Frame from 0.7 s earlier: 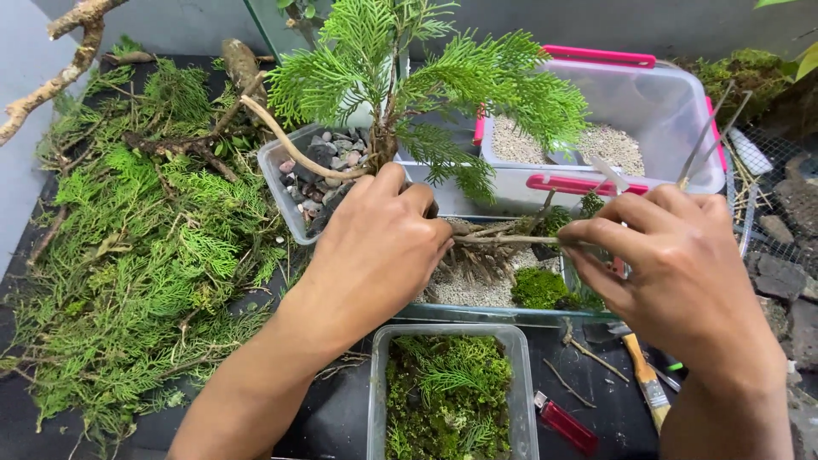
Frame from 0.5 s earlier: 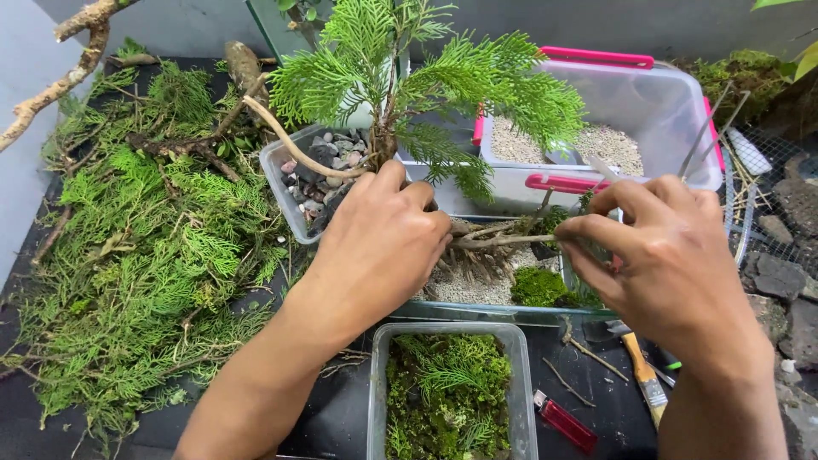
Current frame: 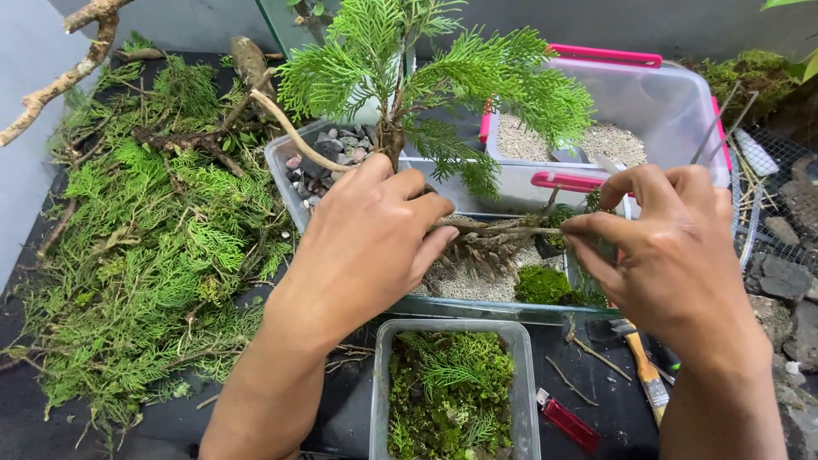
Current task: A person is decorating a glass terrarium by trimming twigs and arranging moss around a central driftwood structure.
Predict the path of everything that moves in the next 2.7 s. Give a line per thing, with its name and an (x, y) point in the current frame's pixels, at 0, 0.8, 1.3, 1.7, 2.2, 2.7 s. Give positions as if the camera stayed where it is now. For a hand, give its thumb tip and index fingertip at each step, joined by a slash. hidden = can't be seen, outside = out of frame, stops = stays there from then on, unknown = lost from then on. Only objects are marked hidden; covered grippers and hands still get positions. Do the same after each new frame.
thin bare twig: (510, 230) (530, 249) (515, 238) (467, 310) (377, 357) (310, 258)
left hand: (452, 234)/(440, 211) (491, 234)/(487, 234) (446, 257)/(440, 219) (402, 317)/(399, 287) (309, 375)/(304, 353) (255, 305)/(253, 295)
right hand: (567, 250)/(572, 225) (580, 269)/(582, 251) (602, 246)/(606, 232) (551, 309)/(554, 301) (455, 372)/(454, 339) (543, 372)/(579, 319)

